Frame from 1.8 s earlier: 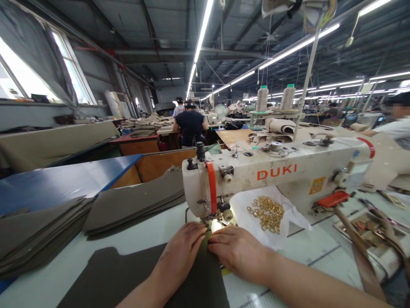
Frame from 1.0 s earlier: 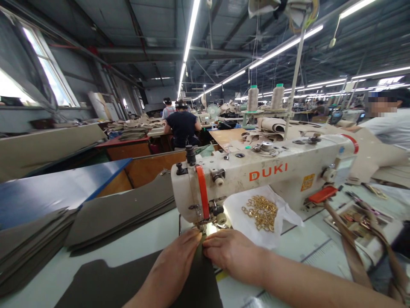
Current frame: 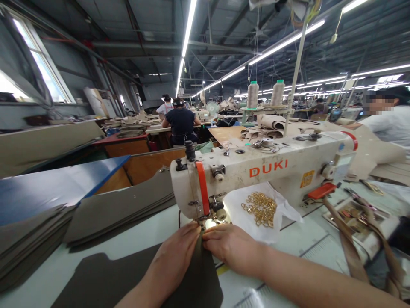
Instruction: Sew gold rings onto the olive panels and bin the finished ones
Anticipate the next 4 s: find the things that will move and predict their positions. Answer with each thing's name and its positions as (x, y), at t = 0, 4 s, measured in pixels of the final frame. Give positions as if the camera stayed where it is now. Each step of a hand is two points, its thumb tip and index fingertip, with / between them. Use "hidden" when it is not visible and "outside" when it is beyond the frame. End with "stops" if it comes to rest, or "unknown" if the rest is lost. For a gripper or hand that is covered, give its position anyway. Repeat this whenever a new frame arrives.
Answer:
olive fabric panel: (136, 280) (128, 204)
left hand: (193, 237)/(203, 231) outside

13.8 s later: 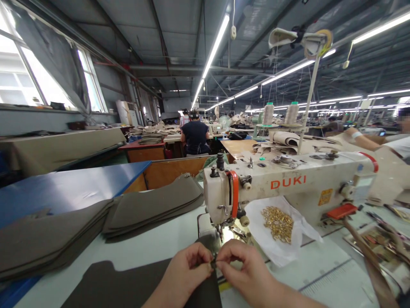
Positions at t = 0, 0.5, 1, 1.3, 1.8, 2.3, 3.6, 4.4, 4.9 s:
olive fabric panel: (141, 286) (141, 286) (141, 286) (141, 286) (153, 295) (153, 307) (157, 304) (158, 292) (158, 294)
gold ring: (215, 257) (216, 257) (216, 255) (212, 269) hidden hidden hidden hidden hidden
left hand: (210, 269)/(208, 266) (214, 266)/(210, 262) (211, 265)/(208, 263) (204, 256)/(206, 252) (203, 275)/(209, 256) (212, 261)/(216, 273) (214, 261)/(217, 274) (214, 259)/(219, 270) (214, 262)/(219, 270)
right hand: (220, 266)/(217, 269) (220, 265)/(220, 269) (219, 262)/(218, 267) (229, 274)/(224, 275) unknown

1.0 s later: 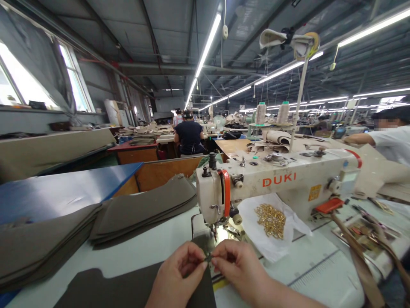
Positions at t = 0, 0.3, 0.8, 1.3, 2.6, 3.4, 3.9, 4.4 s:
olive fabric panel: (133, 288) (133, 288) (144, 301) outside outside (149, 297) (149, 300) (153, 291)
gold ring: (210, 256) (207, 270) hidden hidden hidden hidden hidden hidden
small olive fabric tab: (208, 259) (213, 268) hidden hidden hidden hidden hidden hidden
left hand: (205, 266)/(202, 264) (198, 257)/(200, 253) (198, 276)/(203, 257) (206, 262)/(211, 274) (208, 262)/(212, 275) (208, 260)/(213, 270) (208, 263)/(214, 271) (208, 257)/(217, 261)
right hand: (213, 263)/(212, 268) (223, 274)/(218, 275) unknown

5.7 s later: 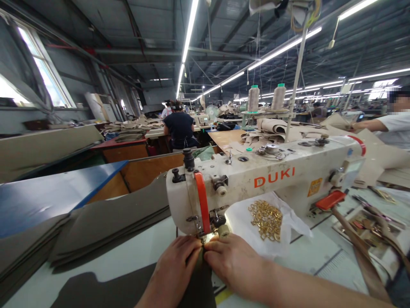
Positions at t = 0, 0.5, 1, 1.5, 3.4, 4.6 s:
olive fabric panel: (131, 291) outside (129, 303) (136, 284) (81, 166) (124, 215)
olive fabric panel: (23, 248) (23, 248) (23, 248) (23, 248) (23, 248) outside
left hand: (197, 245)/(204, 248) (196, 254)/(206, 251) (192, 265)/(204, 253) (190, 258)/(204, 249) (43, 203)/(73, 176) outside
right hand: (208, 266)/(208, 267) (205, 281)/(206, 277) (206, 281)/(209, 279) (205, 273)/(207, 271) (199, 299)/(193, 304) unknown

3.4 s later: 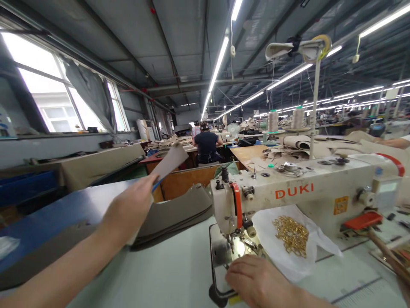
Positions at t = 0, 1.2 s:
olive fabric panel: (160, 175) (173, 213)
olive fabric panel: (51, 250) (37, 262)
left hand: (145, 196)/(155, 181) (83, 237)/(84, 250)

